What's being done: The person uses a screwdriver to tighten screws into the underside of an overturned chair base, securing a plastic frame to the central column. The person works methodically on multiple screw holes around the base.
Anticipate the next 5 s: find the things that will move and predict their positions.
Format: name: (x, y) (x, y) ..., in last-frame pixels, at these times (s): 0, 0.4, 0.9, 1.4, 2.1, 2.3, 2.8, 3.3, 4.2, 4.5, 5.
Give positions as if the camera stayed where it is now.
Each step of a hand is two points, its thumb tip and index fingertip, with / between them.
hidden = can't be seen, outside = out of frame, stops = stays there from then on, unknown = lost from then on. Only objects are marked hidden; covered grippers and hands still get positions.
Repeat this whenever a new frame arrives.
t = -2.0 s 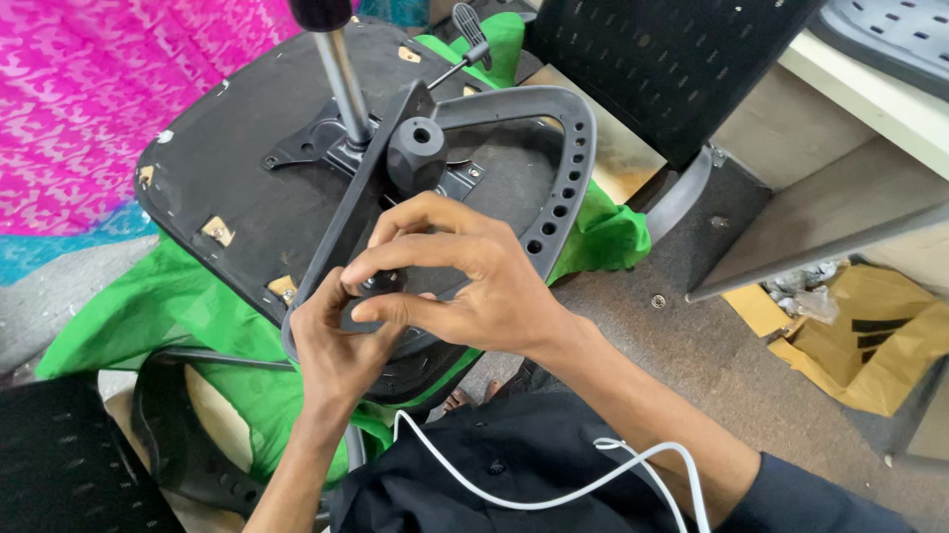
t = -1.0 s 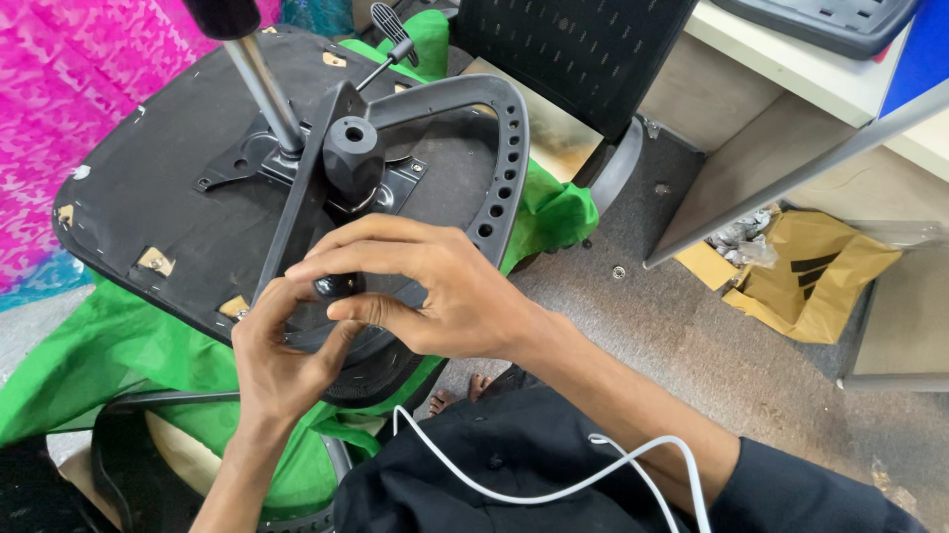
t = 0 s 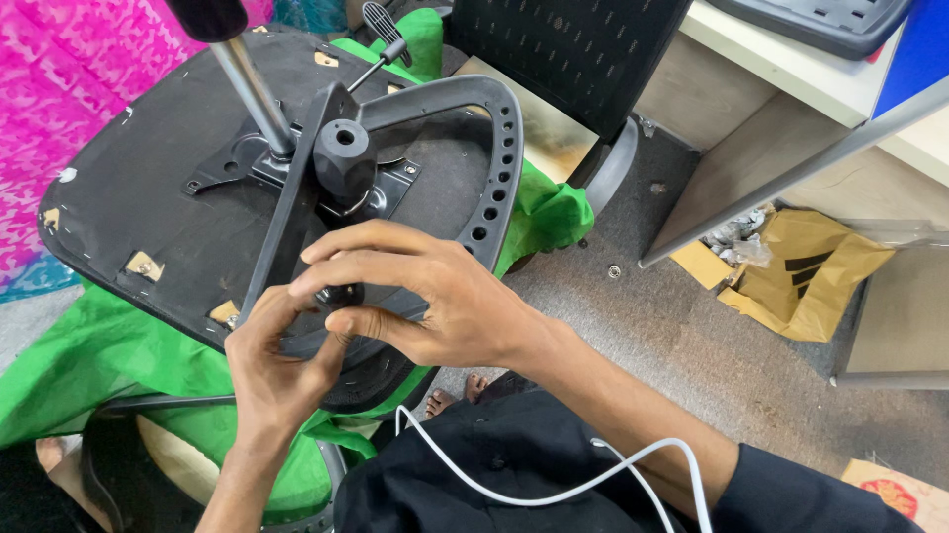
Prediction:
black-handled screwdriver: (338, 295) (324, 290) (324, 316) (309, 305) (311, 298) (320, 313) (281, 320) (315, 302) (309, 309) (319, 297) (319, 304)
left hand: (350, 317)/(328, 291) (347, 323)/(319, 294) (325, 333)/(305, 300) (324, 320)/(303, 311) (344, 320)/(318, 297) (335, 333)/(312, 300) (334, 332)/(304, 319) (367, 319)/(335, 332) (356, 317)/(318, 313) (364, 320)/(315, 326) (372, 310)/(319, 319)
right hand: (333, 328)/(303, 290) (328, 321)/(288, 278) (314, 351)/(286, 318) (309, 330)/(278, 305) (301, 309)/(256, 291) (294, 362)/(266, 330) (275, 324)/(223, 316) (318, 304)/(270, 312) (292, 281)/(264, 311) (311, 321)/(272, 309) (308, 278)/(275, 299)

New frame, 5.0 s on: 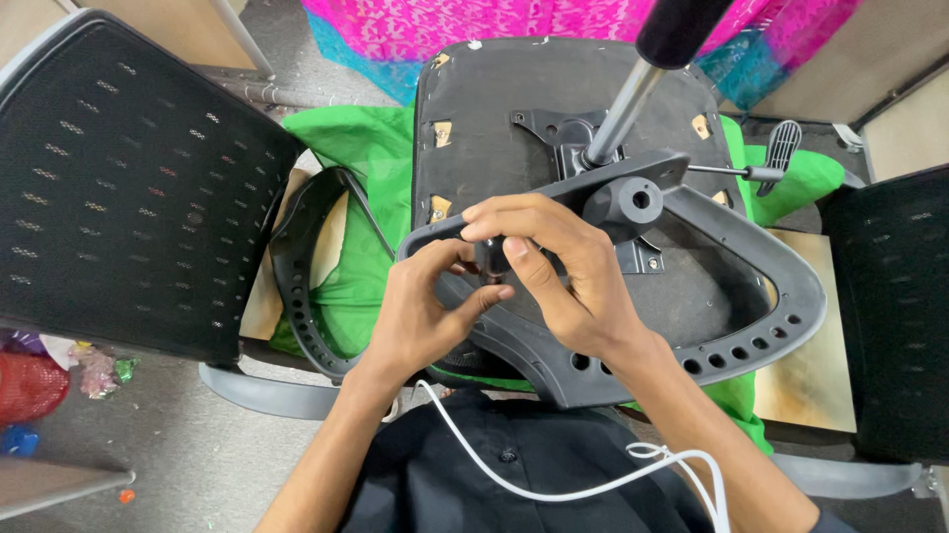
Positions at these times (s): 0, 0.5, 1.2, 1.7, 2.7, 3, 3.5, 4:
black-handled screwdriver: (491, 255) (500, 249) (526, 242) (517, 248) (569, 278) (565, 278) (565, 275) (545, 266)
left hand: (510, 294)/(478, 258) (507, 294)/(492, 258) (508, 287)/(505, 251) (515, 280)/(502, 254) (536, 291)/(554, 261) (531, 293)/(543, 259) (533, 291)/(555, 264) (526, 285)/(538, 245)
right hand: (508, 241)/(477, 227) (504, 251)/(488, 220) (515, 271)/(508, 196) (517, 278)/(522, 214) (572, 299)/(589, 271) (563, 311)/(588, 274) (561, 308)/(586, 269) (541, 287)/(549, 255)

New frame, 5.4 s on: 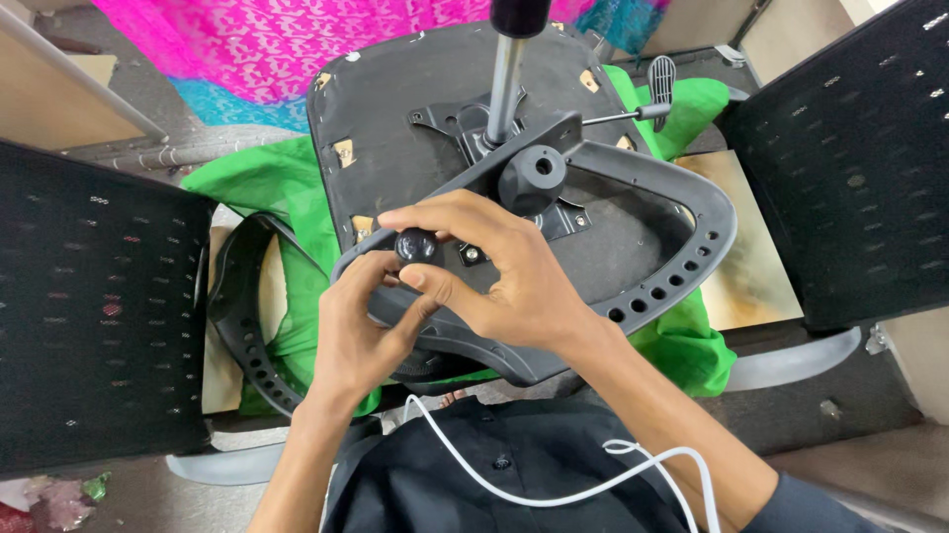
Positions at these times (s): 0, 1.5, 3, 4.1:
left hand: (439, 294)/(408, 267) (446, 293)/(410, 285) (438, 283)/(418, 255) (408, 314)/(418, 291)
right hand: (411, 275)/(393, 219) (429, 278)/(407, 235) (422, 255)/(397, 214) (397, 268)/(402, 186)

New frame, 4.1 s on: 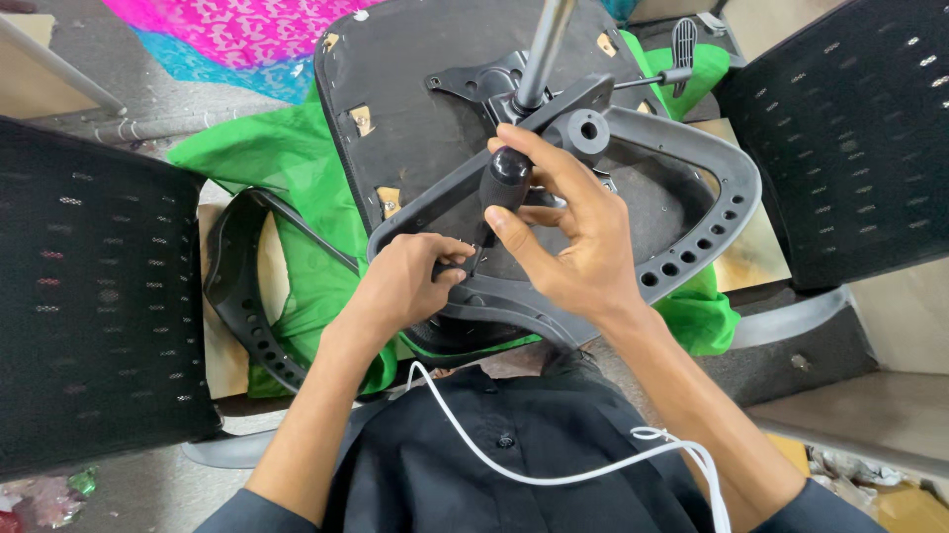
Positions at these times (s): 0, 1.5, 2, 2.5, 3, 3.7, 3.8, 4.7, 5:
black-handled screwdriver: (503, 190) (566, 181) (572, 174) (586, 178) (588, 174) (596, 170) (600, 166) (621, 169) (628, 169)
gray plastic armrest frame with holes: (688, 256) (712, 252) (715, 253) (715, 250) (718, 251) (722, 256) (722, 255) (729, 252) (730, 249)
left hand: (460, 274)/(467, 251) (465, 292)/(471, 273) (466, 284)/(468, 275) (467, 284)/(464, 285) (472, 282)/(463, 269) (484, 289)/(470, 269) (487, 289)/(471, 270) (494, 291)/(499, 269) (488, 291)/(484, 268)
right hand: (492, 216)/(508, 127) (555, 200)/(594, 119) (563, 195)/(601, 113) (573, 199)/(613, 124) (578, 194)/(617, 120) (583, 192)/(625, 118) (585, 188)/(627, 113) (603, 191)/(650, 116) (614, 187)/(664, 114)

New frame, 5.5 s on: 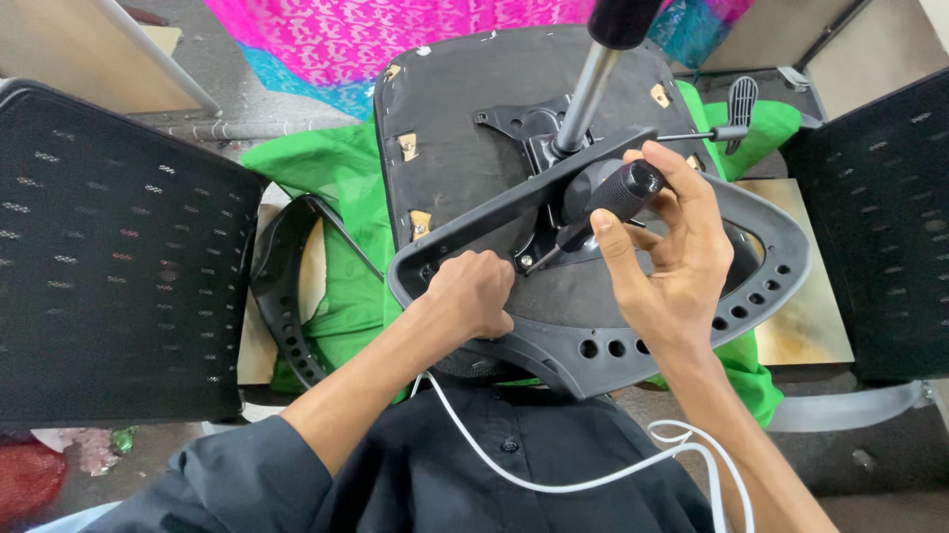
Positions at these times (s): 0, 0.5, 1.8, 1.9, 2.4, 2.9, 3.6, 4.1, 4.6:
black-handled screwdriver: (612, 201) (614, 198) (658, 194) (658, 193) (647, 192) (463, 184) (355, 184) (325, 196) (361, 222)
gray plastic armrest frame with holes: (738, 311) (735, 314) (632, 333) (632, 333) (632, 333) (696, 314) (690, 318) (679, 318) (658, 331)
left hand: (492, 321)/(483, 303) (481, 302)/(468, 287) (475, 251)/(483, 234) (476, 257)/(488, 242) (443, 233)/(440, 216) (393, 257)/(388, 236) (394, 257)/(390, 239) (400, 257)/(392, 235) (399, 250)/(390, 248)
right hand: (598, 217)/(650, 148) (597, 214)/(646, 155) (638, 207)/(705, 155) (636, 208)/(703, 156) (619, 207)/(687, 153) (450, 207)/(478, 133) (361, 200)/(321, 129) (347, 226)/(289, 176) (312, 185)/(321, 221)

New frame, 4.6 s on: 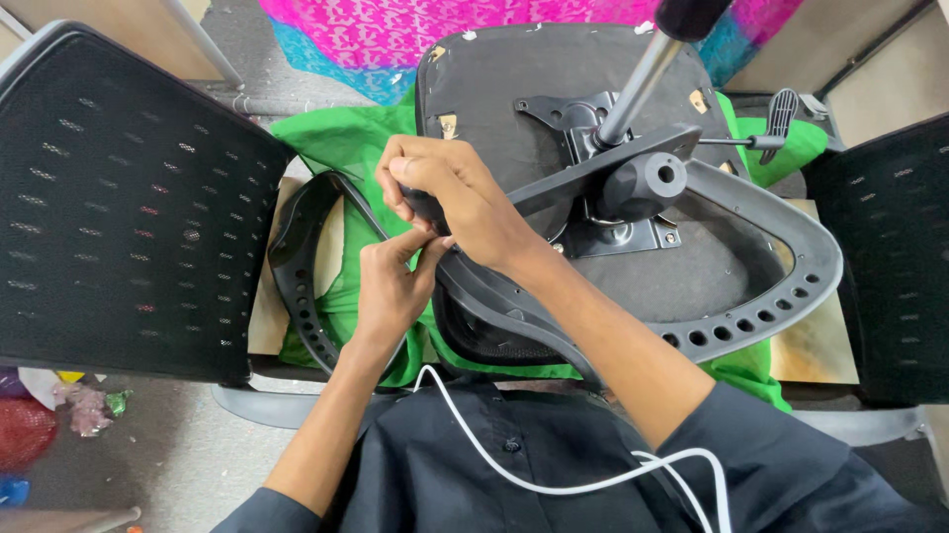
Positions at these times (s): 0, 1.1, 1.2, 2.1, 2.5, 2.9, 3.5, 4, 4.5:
black-handled screwdriver: (424, 207) (439, 189) (437, 189) (417, 187) (442, 188) (447, 182) (452, 198) (451, 191) (451, 191)
gray plastic armrest frame with holes: (722, 332) (760, 319) (763, 324) (714, 336) (755, 321) stops
left hand: (448, 239)/(438, 238) (449, 226)/(440, 206) (452, 228)/(440, 208) (437, 239)/(435, 209) (457, 233)/(436, 217) (463, 232)/(441, 195) (461, 237)/(440, 217) (461, 233)/(445, 203) (471, 237)/(440, 223)
right hand: (399, 163)/(397, 201) (445, 147)/(427, 151) (441, 150)/(422, 154) (401, 197)/(397, 160) (419, 195)/(416, 165) (446, 178)/(435, 151) (431, 209)/(422, 172) (447, 187)/(430, 167) (440, 192)/(425, 160)

